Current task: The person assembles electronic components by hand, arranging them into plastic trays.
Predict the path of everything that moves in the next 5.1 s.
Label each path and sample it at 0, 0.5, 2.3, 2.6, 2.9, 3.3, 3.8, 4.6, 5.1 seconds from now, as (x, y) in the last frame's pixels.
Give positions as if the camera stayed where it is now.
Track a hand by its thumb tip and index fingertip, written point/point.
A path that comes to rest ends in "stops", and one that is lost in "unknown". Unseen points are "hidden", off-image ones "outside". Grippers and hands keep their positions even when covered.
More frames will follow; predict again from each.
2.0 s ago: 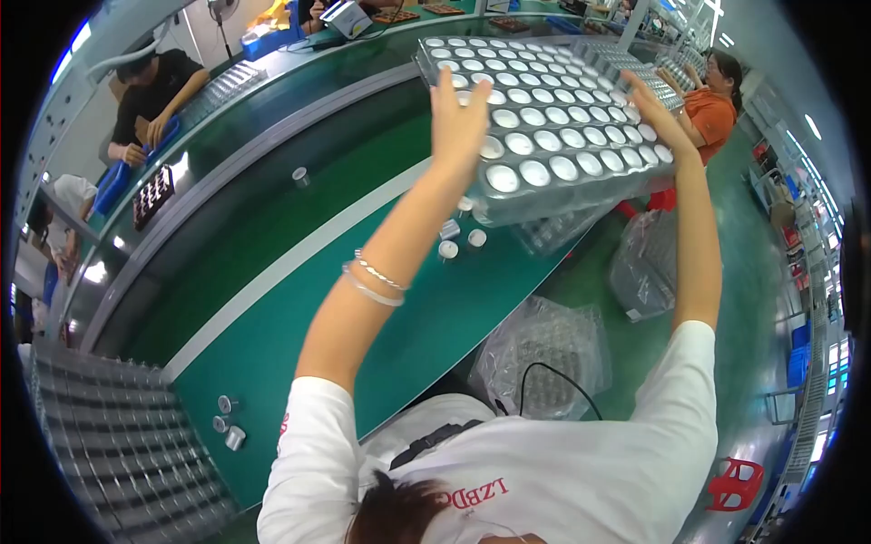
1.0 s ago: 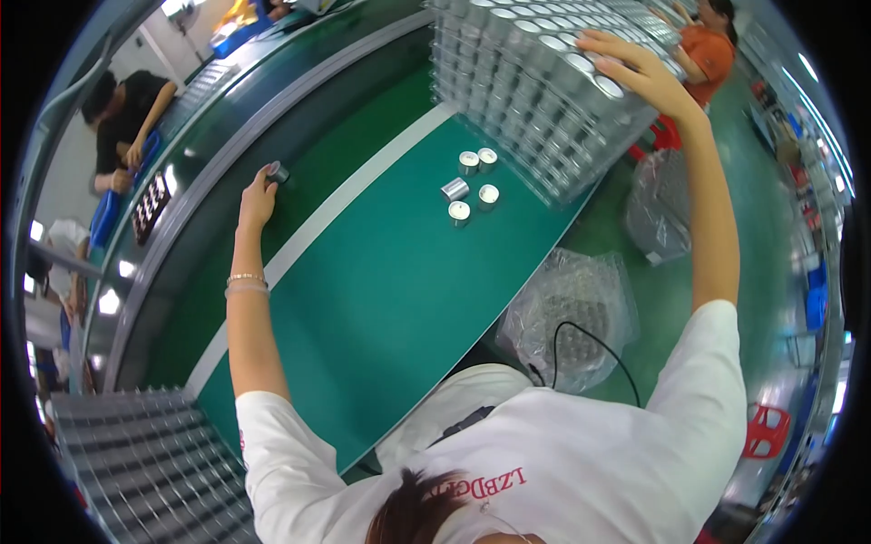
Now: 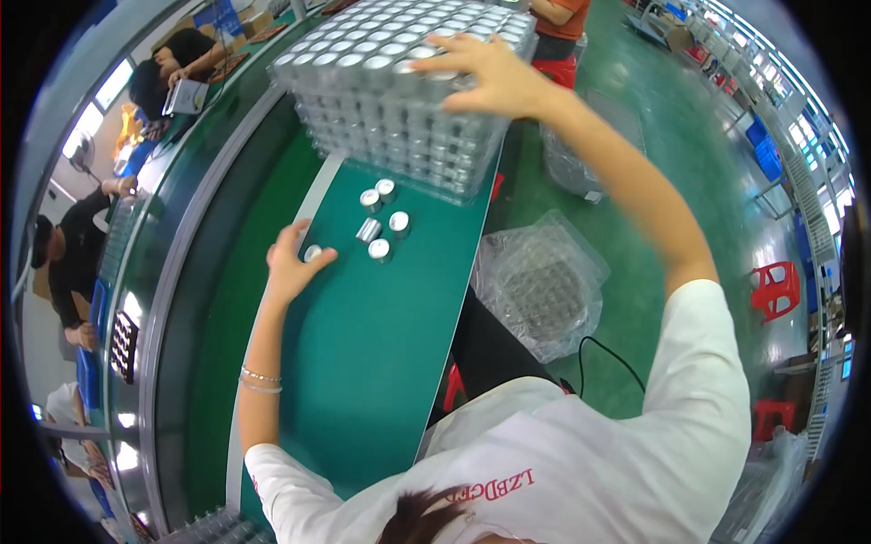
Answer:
clear plastic tray: (544, 279) (544, 279) (542, 250) (668, 128) (382, 186) (315, 394) (329, 377) (318, 407) (318, 407)
silver cylinder: (313, 254) (316, 257) (316, 257) (316, 257) (316, 257) (316, 257) (316, 257) (270, 331) (191, 412)
silver cylinder: hidden hidden hidden (281, 139) (281, 139) (281, 139) (284, 143) (282, 335) (203, 379)
left hand: (321, 245)/(308, 222) (271, 64)/(286, 60) (238, 80)/(227, 95) (115, 283)/(130, 245) outside/(138, 491) (407, 466)/(343, 441) (396, 445)/(358, 427) (343, 429)/(287, 408) (219, 424)/(169, 409)
right hand: (451, 100)/(415, 66) (508, 16)/(525, 10) (578, 275)/(597, 248) (650, 145)/(661, 145) (528, 113)/outside (305, 333)/(240, 335) (289, 156)/(280, 147) (285, 342)/(266, 329) (182, 352)/(183, 364)

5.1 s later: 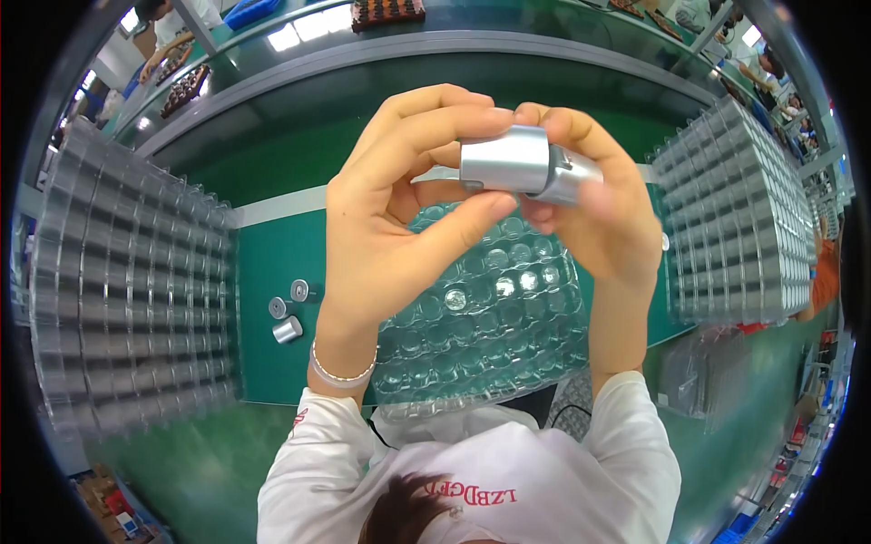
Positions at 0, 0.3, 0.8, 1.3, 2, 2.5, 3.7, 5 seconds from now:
silver cylinder: (504, 159) (495, 147) (514, 164) (498, 134) (499, 118) (512, 147) (495, 140) (498, 163)
silver cylinder: (574, 177) (569, 148) (587, 177) (548, 133) (549, 126) (584, 164) (555, 141) (564, 191)
left hand: (501, 212)/(491, 117) (479, 201)/(485, 110) (497, 211)/(491, 134) (484, 172)/(487, 114) (480, 160)/(478, 110) (486, 187)/(449, 105) (482, 125)/(496, 113) (497, 169)/(498, 149)
right hand: (609, 139)/(551, 126) (558, 186)/(571, 97) (616, 169)/(582, 135) (579, 96)/(544, 136) (577, 102)/(550, 125) (572, 212)/(599, 132) (568, 155)/(562, 128) (635, 163)/(637, 134)

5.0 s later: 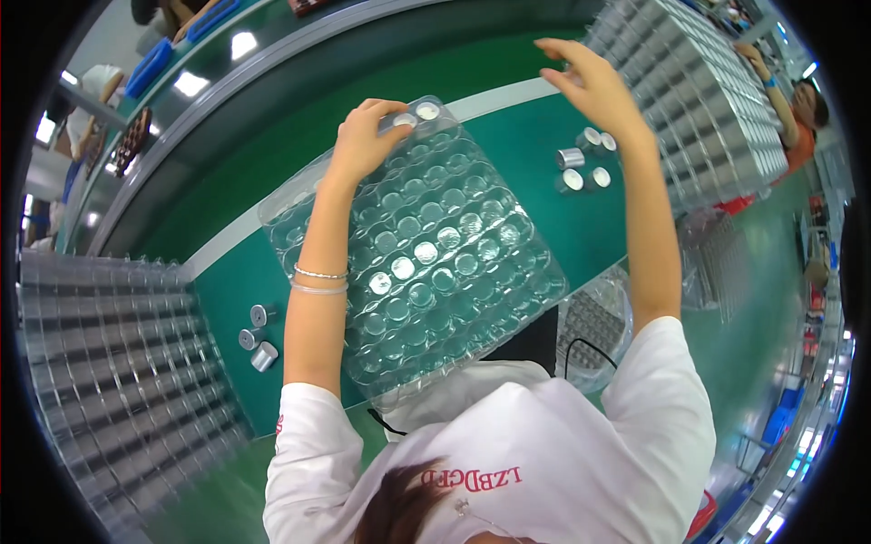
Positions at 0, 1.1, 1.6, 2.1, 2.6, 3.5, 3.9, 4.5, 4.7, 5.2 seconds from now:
silver cylinder: (404, 124) (446, 136) (446, 136) (446, 136) (446, 136) (446, 136) (446, 136) hidden hidden hidden
silver cylinder: (589, 139) (489, 227) (489, 230) (502, 225) (506, 242) (510, 251) (503, 252) (528, 246) (532, 241) (518, 215)
silver cylinder: (607, 141) (601, 271) (594, 280) (609, 284) (607, 296) (611, 294) (582, 296) (597, 264) (597, 272) (578, 270)
left hand: (409, 129)/(405, 110) (519, 285)/(519, 214) (510, 290)/(515, 227) (494, 284)/(527, 218) (494, 314)/(498, 232) (495, 320)/(501, 224) (491, 270)/(496, 227) (525, 308)/(521, 148) (524, 298)/(498, 205) (522, 274)/(506, 168)
right hand: (552, 75)/(545, 44) (587, 308)/(620, 225) (576, 310)/(618, 240) (596, 318)/(632, 212) (579, 325)/(640, 278) (611, 324)/(643, 285) (636, 266)/(580, 265) (559, 282)/(624, 206) (558, 286)/(619, 225) (549, 286)/(601, 220)

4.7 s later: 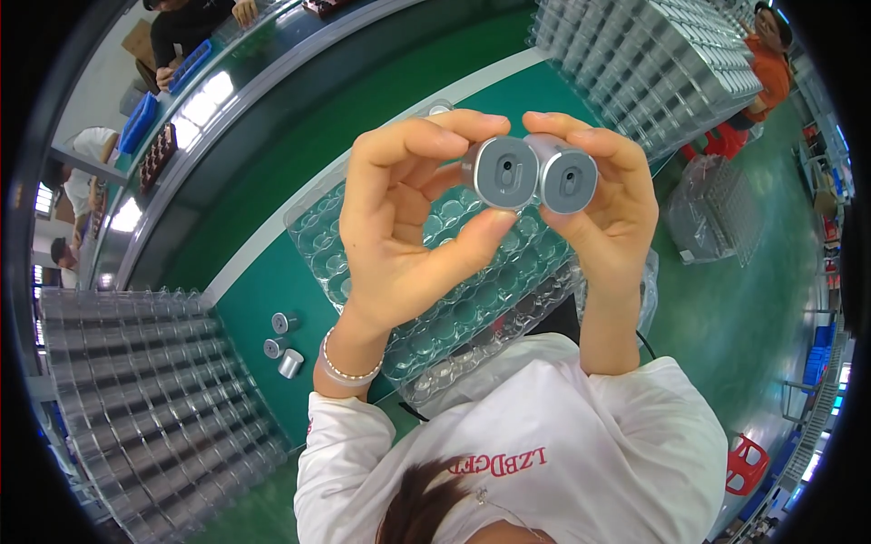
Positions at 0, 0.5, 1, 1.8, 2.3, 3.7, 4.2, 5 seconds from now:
silver cylinder: (504, 173) (487, 155) (402, 121) (361, 140) (377, 154) hidden hidden hidden
silver cylinder: (563, 177) (549, 182) (510, 116) (393, 133) (398, 139) hidden hidden hidden
silver cylinder: (549, 123) (549, 123) (549, 123) (549, 123) (549, 123) (343, 179) (358, 173) (393, 178)
silver cylinder: (552, 142) (552, 142) (552, 142) (552, 142) (552, 142) (544, 161) (563, 154) (608, 173)
left hand: (507, 218)/(454, 131) (500, 200)/(459, 110) (398, 129)/(393, 107) (374, 141)/(359, 129) (378, 151)/(354, 132) (394, 200)/(361, 112) (407, 192)/(402, 129) (436, 206)/(441, 140)
right hand: (539, 207)/(573, 135) (532, 212)/(557, 137) (537, 110)/(511, 93) (386, 124)/(393, 118) (389, 129)/(402, 109) (461, 209)/(466, 163) (495, 194)/(485, 144) (526, 190)/(528, 135)

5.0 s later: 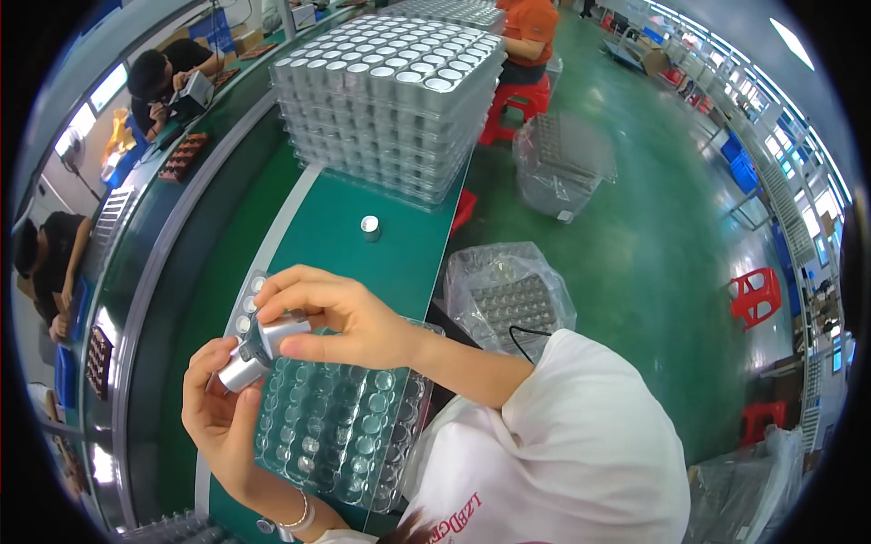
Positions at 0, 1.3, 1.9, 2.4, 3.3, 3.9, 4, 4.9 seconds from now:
silver cylinder: (245, 367) (263, 360) (274, 347) (278, 337) (285, 374) (271, 369) (277, 371) (277, 344)
silver cylinder: (283, 335) (277, 342) (279, 338) (287, 304) (300, 362) (296, 352) (304, 352) (303, 321)
left hand: (255, 389)/(227, 351) (277, 381)/(236, 345) (278, 384)/(237, 347) (283, 362)/(247, 315) (310, 450)/(230, 373) (275, 404)/(182, 380) (280, 408)/(187, 384) (287, 394)/(261, 371)
right hand: (290, 349)/(267, 312) (298, 357)/(276, 304) (298, 356)/(270, 305) (299, 306)/(282, 251) (307, 369)/(277, 331) (312, 391)/(274, 321) (317, 397)/(286, 331) (318, 369)/(292, 321)

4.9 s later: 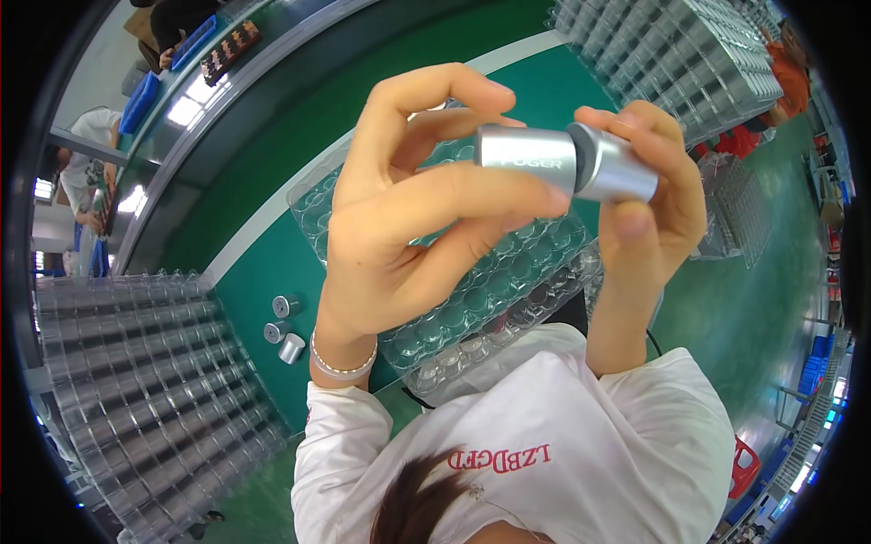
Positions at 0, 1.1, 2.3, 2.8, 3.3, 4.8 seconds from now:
silver cylinder: (527, 160) (363, 159) (348, 164) stops
silver cylinder: (615, 166) (521, 136) (370, 147) stops
silver cylinder: hidden hidden (604, 126) (572, 109) (593, 108) (579, 96)
left hand: (523, 229)/(547, 180) (357, 151)/(370, 119) outside (180, 455)/(135, 473) (327, 162)/(321, 162) (292, 164)/(302, 162)
right hand: (602, 232)/(637, 160) (533, 155)/(527, 87) (595, 120)/(593, 93) (566, 115)/(569, 96) (568, 123)/(573, 105) unknown

